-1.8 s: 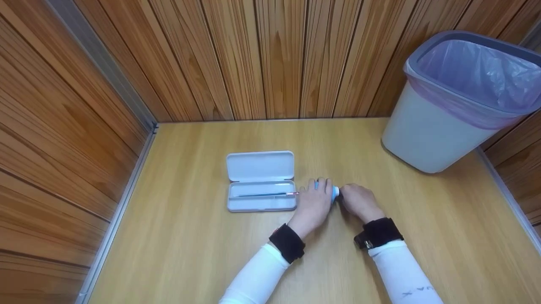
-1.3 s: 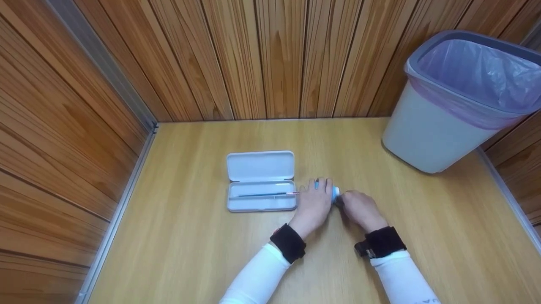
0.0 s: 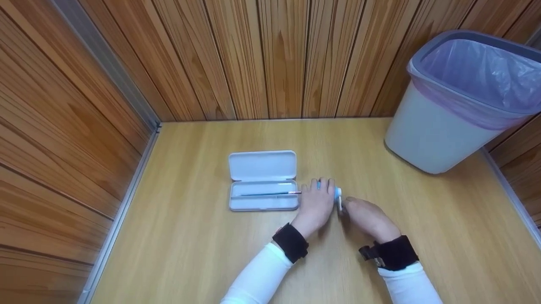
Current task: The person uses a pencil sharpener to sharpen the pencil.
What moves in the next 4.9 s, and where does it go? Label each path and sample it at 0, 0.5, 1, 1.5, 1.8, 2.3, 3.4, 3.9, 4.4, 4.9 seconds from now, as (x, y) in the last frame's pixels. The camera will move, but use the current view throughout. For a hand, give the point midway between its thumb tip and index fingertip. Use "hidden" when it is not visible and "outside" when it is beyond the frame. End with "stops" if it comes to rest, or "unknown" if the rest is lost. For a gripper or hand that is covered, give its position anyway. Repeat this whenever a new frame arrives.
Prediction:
right hand: (348, 209) (351, 202) (351, 194) (349, 187) (349, 183) (347, 179) (342, 182) (346, 191) (349, 201) (347, 209)

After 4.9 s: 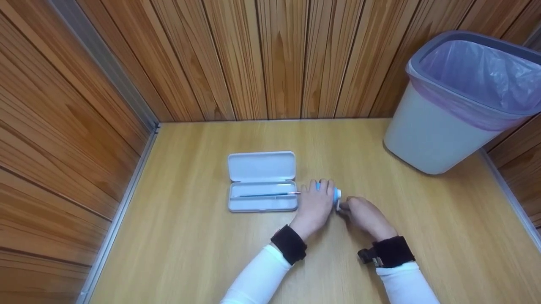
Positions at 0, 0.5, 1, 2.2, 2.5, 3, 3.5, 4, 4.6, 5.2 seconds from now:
right hand: (346, 210) (346, 212) (348, 205) (349, 187) (347, 180) (345, 178) (343, 184) (345, 191) (347, 203) (345, 211)

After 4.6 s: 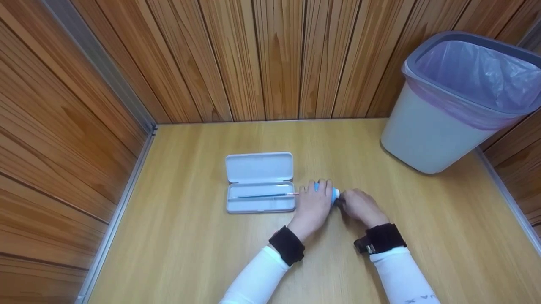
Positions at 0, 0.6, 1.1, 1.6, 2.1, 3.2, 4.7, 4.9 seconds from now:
right hand: (345, 203) (343, 211) (342, 214) (348, 213) (347, 192) (344, 178) (343, 196) (344, 202)

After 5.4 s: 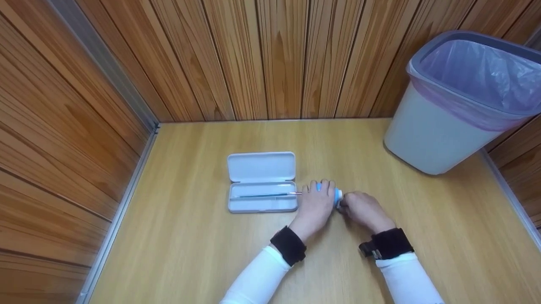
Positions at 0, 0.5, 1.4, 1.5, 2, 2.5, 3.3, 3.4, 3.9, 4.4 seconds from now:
right hand: (345, 209) (347, 211) (351, 195) (350, 193) (348, 184) (346, 178) (345, 181) (345, 182) (346, 186) (350, 199)

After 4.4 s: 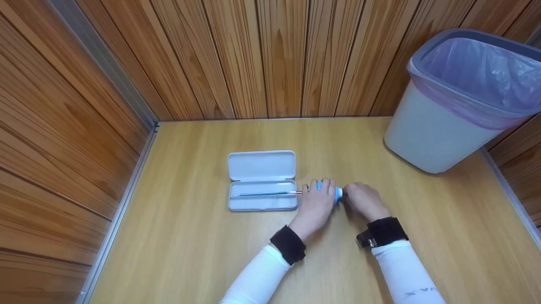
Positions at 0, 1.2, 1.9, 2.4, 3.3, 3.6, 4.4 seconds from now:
right hand: (350, 197) (348, 210) (351, 206) (351, 193) (347, 177) (347, 178) (351, 196)

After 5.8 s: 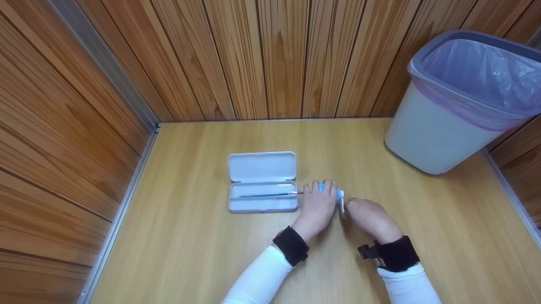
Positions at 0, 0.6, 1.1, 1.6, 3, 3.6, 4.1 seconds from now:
right hand: (353, 213) (353, 202) (352, 190) (351, 184) (351, 198) (350, 210) (352, 209)

